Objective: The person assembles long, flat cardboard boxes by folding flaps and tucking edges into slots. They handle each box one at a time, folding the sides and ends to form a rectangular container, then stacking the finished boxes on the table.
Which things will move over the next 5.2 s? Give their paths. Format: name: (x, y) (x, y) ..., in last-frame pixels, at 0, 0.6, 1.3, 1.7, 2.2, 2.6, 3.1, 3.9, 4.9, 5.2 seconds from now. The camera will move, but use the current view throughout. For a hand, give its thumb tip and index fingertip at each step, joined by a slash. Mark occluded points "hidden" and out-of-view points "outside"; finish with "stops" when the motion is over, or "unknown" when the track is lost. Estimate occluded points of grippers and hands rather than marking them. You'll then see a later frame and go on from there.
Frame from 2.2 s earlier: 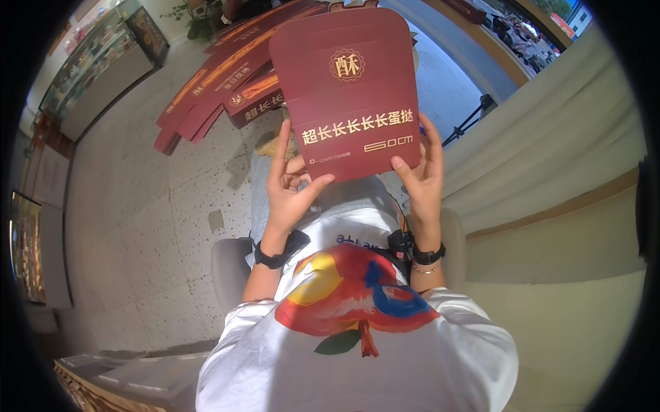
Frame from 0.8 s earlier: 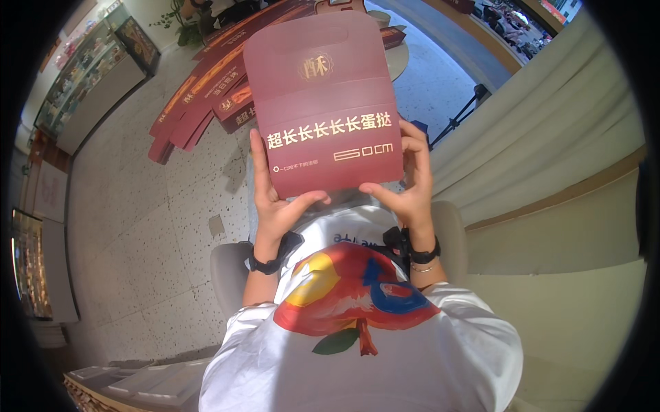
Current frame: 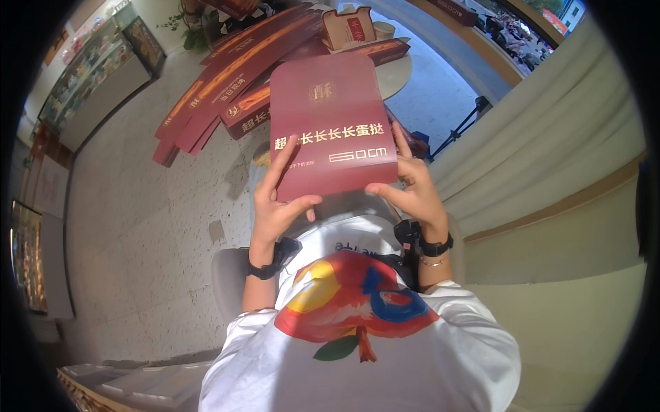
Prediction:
maroon cardboard handle sleeve: (330, 126) (317, 115) (305, 114) (305, 113) (278, 136) (298, 114) (317, 111) (282, 126) (321, 188) (326, 191)
left hand: (323, 198)/(293, 136) (310, 197)/(279, 154) (317, 177)/(304, 135) (309, 169)/(279, 146) (288, 168)/(279, 158) (319, 176)/(289, 135) (330, 193)/(292, 137) (225, 188)/(229, 160) (263, 224)/(288, 153) (306, 209)/(288, 171)
right hand: (364, 189)/(363, 170) (353, 192)/(352, 171) (333, 176)/(329, 157) (295, 173)/(323, 90) (293, 173)/(291, 123) (323, 157)/(308, 141) (327, 155)/(320, 126) (313, 179)/(339, 123) (360, 194)/(363, 185) (390, 179)/(383, 156)

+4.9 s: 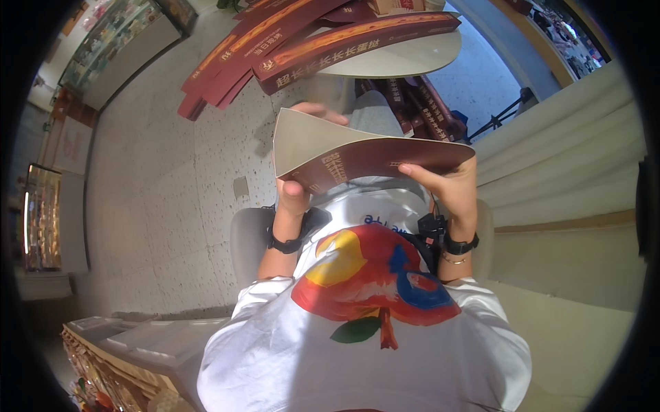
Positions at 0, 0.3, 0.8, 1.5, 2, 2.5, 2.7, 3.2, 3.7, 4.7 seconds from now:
maroon cardboard handle sleeve: (361, 154) (367, 159) (352, 170) (385, 182) (387, 175) (387, 122) (391, 127) (395, 128) (379, 99) (387, 108)
left hand: (292, 189)/(327, 112) (343, 177)/(325, 132) (371, 216)/(332, 126) (361, 148)/(350, 137) (373, 112)/(368, 84) (386, 144)/(338, 71) (382, 144)/(354, 90) (366, 129)/(365, 91) (339, 133)/(347, 97) (333, 125)/(360, 107)
right hand: (401, 167)/(405, 157) (439, 157)/(434, 130) (405, 173)/(402, 160) (396, 176)/(376, 143) (383, 157)/(376, 133) (395, 100)/(389, 81) (391, 104)/(385, 89) (394, 107)/(392, 97) (407, 99)/(414, 80) (414, 132)/(387, 85)

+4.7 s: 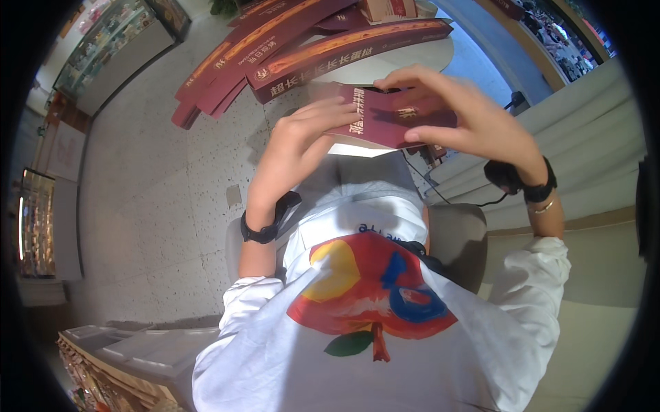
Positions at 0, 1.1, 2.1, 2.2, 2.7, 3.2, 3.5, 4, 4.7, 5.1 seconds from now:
maroon cardboard handle sleeve: (384, 118) (391, 185) (385, 140) (390, 138) (397, 148) (385, 184) (390, 186) (364, 189) (372, 210) (367, 198)
left hand: (330, 136)/(357, 117) (333, 171)/(337, 142) (352, 139)/(355, 95) (347, 140)/(352, 96) (345, 155)/(362, 118) (350, 179)/(366, 155) (358, 187)/(355, 136) (373, 234)/(320, 103) (356, 272)/(338, 126) (372, 227)/(335, 182)
right hand: (411, 143)/(384, 96) (417, 148)/(410, 134) (416, 120)/(420, 112) (428, 121)/(428, 109) (432, 130)/(441, 114) (398, 176)/(375, 145) (409, 171)/(388, 139) (354, 229)/(347, 123) (353, 229)/(380, 144) (364, 210)/(368, 128)

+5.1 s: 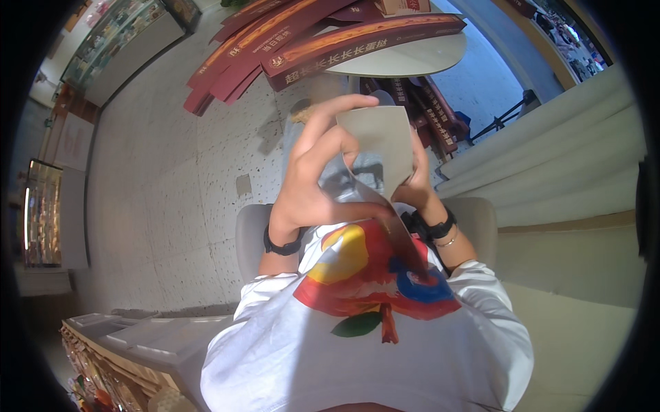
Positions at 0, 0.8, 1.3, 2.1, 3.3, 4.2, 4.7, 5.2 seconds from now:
maroon cardboard handle sleeve: (379, 183) (380, 183) (381, 164) (361, 148) (383, 131) (382, 138) (361, 84) (395, 85)
left hand: (385, 212)/(350, 165) (373, 196)/(346, 176) (388, 158)/(345, 90) (351, 129)/(322, 98) (371, 187)/(330, 97) (396, 179)/(354, 106) (314, 94)/(312, 81) (358, 88)/(351, 70)
right hand: (376, 196)/(381, 116) (381, 190)/(389, 156) (383, 153)/(405, 101) (350, 156)/(370, 106) (401, 143)/(403, 131) (393, 147)/(388, 132) (416, 113)/(408, 87) (409, 101)/(403, 85)

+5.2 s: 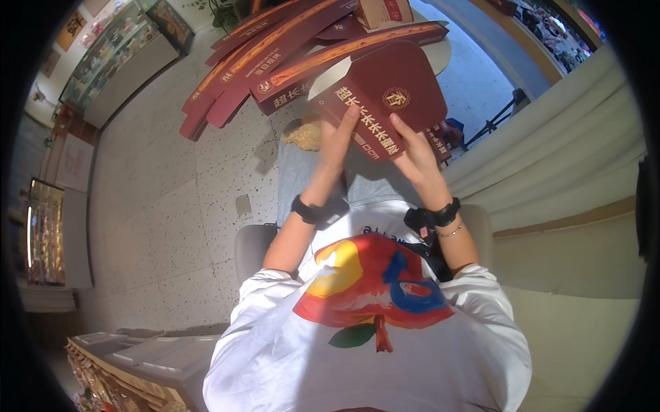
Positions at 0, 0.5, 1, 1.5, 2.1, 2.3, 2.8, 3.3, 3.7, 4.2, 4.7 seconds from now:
maroon cardboard handle sleeve: (379, 101) (435, 95) (439, 103) (419, 120) (422, 170) (399, 125) (417, 136) (420, 166) (428, 174) (439, 183) (425, 166)
long maroon egg tart box: (335, 57) (351, 61) (348, 79) (290, 68) (290, 70) (262, 67) (189, 99) (208, 142) (210, 148) stops
left hand: (343, 107)/(336, 89) (316, 94)/(302, 67) (304, 104)/(306, 115) (262, 117)/(278, 112) (296, 127)/(298, 104) (268, 112)/(279, 96) (225, 104)/(234, 84) (248, 151)/(252, 122) (254, 161)/(258, 127) (260, 170)/(267, 133) (263, 149)/(252, 130)
right hand: (394, 115)/(388, 100) (446, 107)/(443, 99) (447, 115)/(445, 110) (449, 120)/(437, 107) (447, 127)/(430, 137) (442, 116)/(433, 110) (442, 147)/(455, 135) (455, 162)/(456, 158) (463, 166)/(466, 166) (466, 159)/(475, 151) (440, 158)/(444, 135)

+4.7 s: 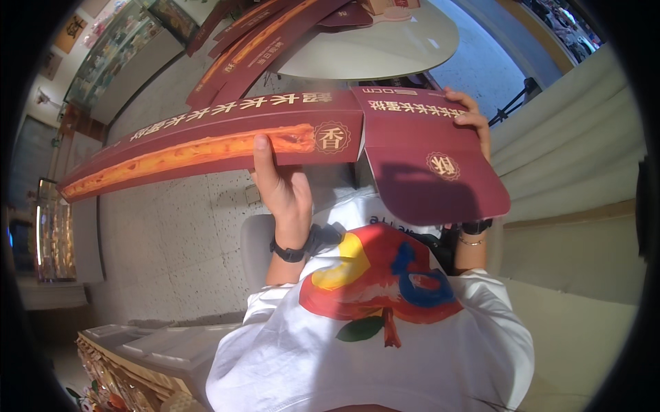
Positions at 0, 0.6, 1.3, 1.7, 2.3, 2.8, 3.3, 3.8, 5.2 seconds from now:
maroon cardboard handle sleeve: (431, 152) (421, 19) (421, 40) (416, 41) (415, 34) (415, 40) (410, 39) (416, 42) (422, 50)
long maroon egg tart box: (206, 139) (251, 64) (300, 72) (308, 57) (316, 52) (314, 53) (315, 52) (315, 52) (310, 46)
left hand: (259, 138)/(249, 119) (339, 22)/(341, 41) (357, 64)/(378, 30) (350, 48)/(375, 25) (354, 47)/(377, 26) (350, 43)/(373, 21) (360, 52)/(378, 27) (364, 58)/(373, 31) (364, 60)/(371, 30)
right hand: (447, 144)/(451, 119) (438, 21)/(436, 18) (431, 39)/(429, 39) (431, 41)/(424, 38) (430, 34)/(419, 26) (432, 40)/(422, 28) (426, 38)/(416, 26) (431, 38)/(422, 33) (440, 42)/(431, 33)

